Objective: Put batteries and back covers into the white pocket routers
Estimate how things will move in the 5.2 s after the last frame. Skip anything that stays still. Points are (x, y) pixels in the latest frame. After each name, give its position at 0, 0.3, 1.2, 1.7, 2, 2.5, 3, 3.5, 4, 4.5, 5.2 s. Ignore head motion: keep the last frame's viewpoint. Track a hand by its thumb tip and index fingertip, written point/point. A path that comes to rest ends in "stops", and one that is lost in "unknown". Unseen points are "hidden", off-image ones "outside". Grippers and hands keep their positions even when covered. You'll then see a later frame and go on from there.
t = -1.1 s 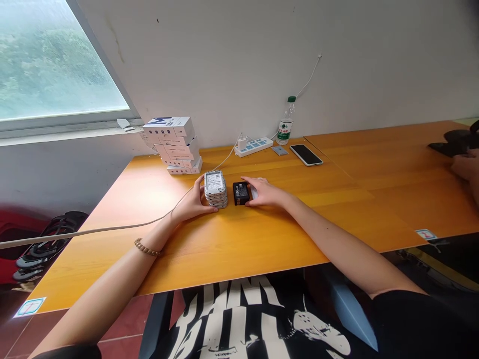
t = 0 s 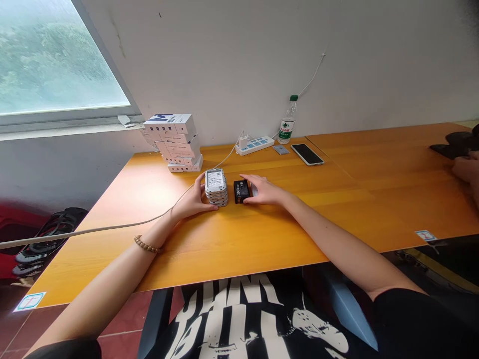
left hand: (218, 208)/(208, 172) (218, 208)/(208, 172) (218, 208)/(208, 172) (218, 208)/(208, 171) (218, 208)/(208, 171) (218, 208)/(208, 171) (218, 208)/(208, 171) (218, 208)/(208, 171) (218, 208)/(208, 171) (214, 196)/(204, 169) (216, 196)/(211, 194)

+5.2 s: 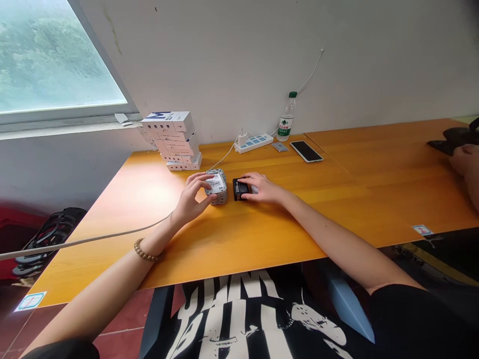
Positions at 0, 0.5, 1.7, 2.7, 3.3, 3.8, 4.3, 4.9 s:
white pocket router: (215, 182) (245, 227) (241, 227) (242, 231) (243, 222) stops
black battery: (241, 187) (241, 187) (239, 223) (241, 230) (242, 219) (242, 219) (242, 219) (240, 225)
white back cover: (254, 189) (254, 189) (254, 189) (254, 189) (258, 187) (258, 184) (256, 190) (247, 214)
left hand: (216, 194)/(210, 193) (247, 248)/(243, 241) (236, 242)/(234, 223) (237, 246)/(237, 227) (237, 240)/(237, 223) (238, 240)/(243, 214) (239, 240)/(241, 207) (239, 240)/(240, 203)
right hand: (242, 197)/(236, 182) (242, 195)/(238, 179) (242, 229)/(238, 222) (245, 230)/(249, 233) (252, 188)/(256, 190) (257, 196)/(258, 199) (254, 183)/(253, 177) (250, 214)/(244, 208)

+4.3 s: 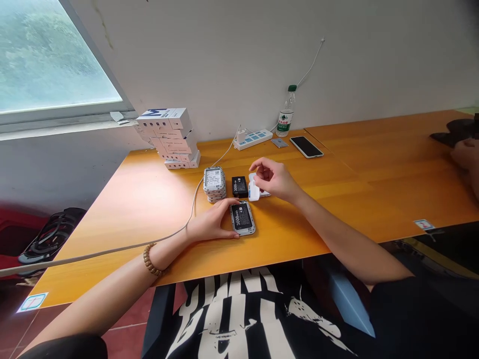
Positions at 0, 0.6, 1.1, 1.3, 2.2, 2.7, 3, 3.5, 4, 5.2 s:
white pocket router: (242, 219) (242, 222) (242, 220) (242, 219) (239, 220) (237, 226) (235, 227) (230, 204) (233, 214) (236, 223)
white back cover: (254, 187) (247, 213) (242, 217) (242, 217) (239, 219) (237, 225) (235, 226) (230, 203) (233, 213) (236, 222)
left hand: (239, 238)/(240, 205) (239, 238)/(240, 200) (239, 237)/(239, 200) (240, 241)/(240, 200) (235, 237)/(240, 210) (235, 209)/(234, 219) (233, 209)/(230, 222) (232, 209)/(229, 222) (232, 208)/(225, 220) (237, 225)/(235, 213)
right hand: (253, 180)/(252, 174) (249, 211)/(244, 205) (257, 232)/(240, 222) (255, 232)/(240, 223) (238, 205)/(247, 212) (237, 212)/(244, 217) (235, 212)/(243, 217) (236, 217)/(246, 218) (240, 227)/(253, 224) (242, 188)/(246, 191)

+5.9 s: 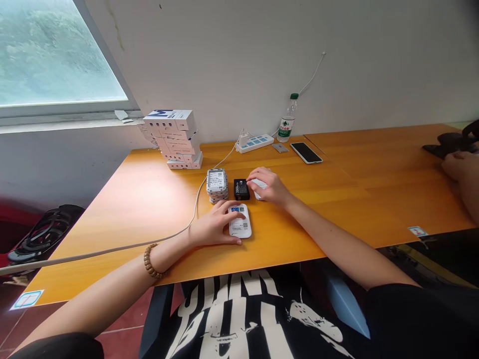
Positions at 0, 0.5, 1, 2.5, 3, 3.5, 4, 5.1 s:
white pocket router: (239, 222) (239, 223) (264, 225) (273, 176) stops
white back cover: (239, 221) (239, 222) (264, 224) (273, 175) stops
white pocket router: (216, 182) (218, 181) (216, 180) (241, 223) (242, 223) (242, 226) (242, 220) (242, 224)
black battery: (241, 187) (241, 187) (241, 187) (238, 186) (238, 209) (240, 221) (241, 217) hidden
white back cover: (259, 186) (259, 186) (259, 186) (259, 186) (259, 186) (259, 186) (258, 186) (245, 220)
left hand: (242, 246)/(245, 220) (214, 188)/(213, 186) (218, 194)/(211, 188) (245, 250)/(239, 225) (248, 241)/(238, 215) (248, 245)/(241, 215) stops
right hand: (247, 185)/(246, 184) (238, 238)/(233, 223) (270, 244)/(262, 232) (244, 197)/(236, 184) (247, 221)/(248, 210) (249, 230)/(245, 226) (257, 197)/(258, 192) (255, 228)/(251, 221)

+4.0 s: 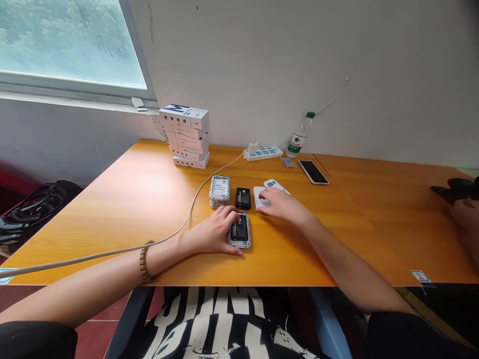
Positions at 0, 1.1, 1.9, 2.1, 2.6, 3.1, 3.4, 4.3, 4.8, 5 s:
white back cover: (261, 197) (243, 232) (237, 230) (233, 231) (235, 231) (233, 232) (234, 234) (235, 231) (235, 227) (234, 227)
left hand: (243, 258)/(240, 224) (241, 258)/(242, 222) (241, 258)/(238, 226) (240, 255)/(240, 224) (240, 259)/(239, 221) (240, 257)/(239, 223) (238, 260)/(244, 221) (235, 251)/(239, 221) (234, 247)/(240, 216) (235, 244)/(242, 217)
right hand: (258, 208)/(260, 204) (252, 242)/(249, 234) (235, 242)/(237, 238) (229, 236)/(234, 237) (233, 233)/(241, 233) (234, 228)/(239, 232) (238, 216)/(241, 216) (230, 216)/(240, 219) (229, 210)/(237, 214) (230, 210)/(237, 214)

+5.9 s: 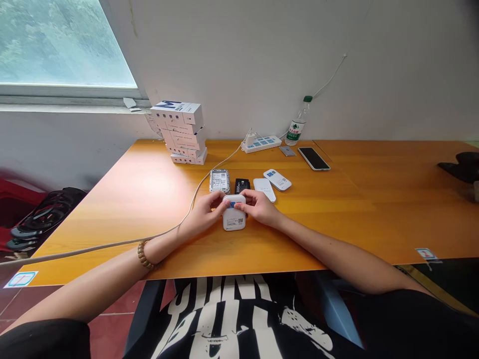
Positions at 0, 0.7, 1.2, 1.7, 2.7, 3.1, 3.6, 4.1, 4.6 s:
white pocket router: (234, 213) (237, 211) (233, 204) (235, 198) (283, 177) (279, 179) (275, 178) stops
white back cover: (234, 212) (237, 210) (233, 203) (235, 197) (283, 175) (279, 178) (275, 176) stops
left hand: (231, 201)/(224, 208) (236, 207)/(235, 208) (231, 200)/(232, 203) (234, 203)/(226, 214) (231, 207)/(224, 216) (229, 204)/(222, 214) (227, 202)/(220, 211) (213, 184)/(210, 195) (214, 184)/(212, 179)
right hand: (232, 208)/(238, 205) (237, 196)/(242, 205) (234, 203)/(238, 211) (232, 209)/(237, 214) (288, 189)/(275, 162) (285, 191)/(270, 168) (274, 184)/(270, 168) (272, 179)/(273, 167) (271, 178)/(273, 167)

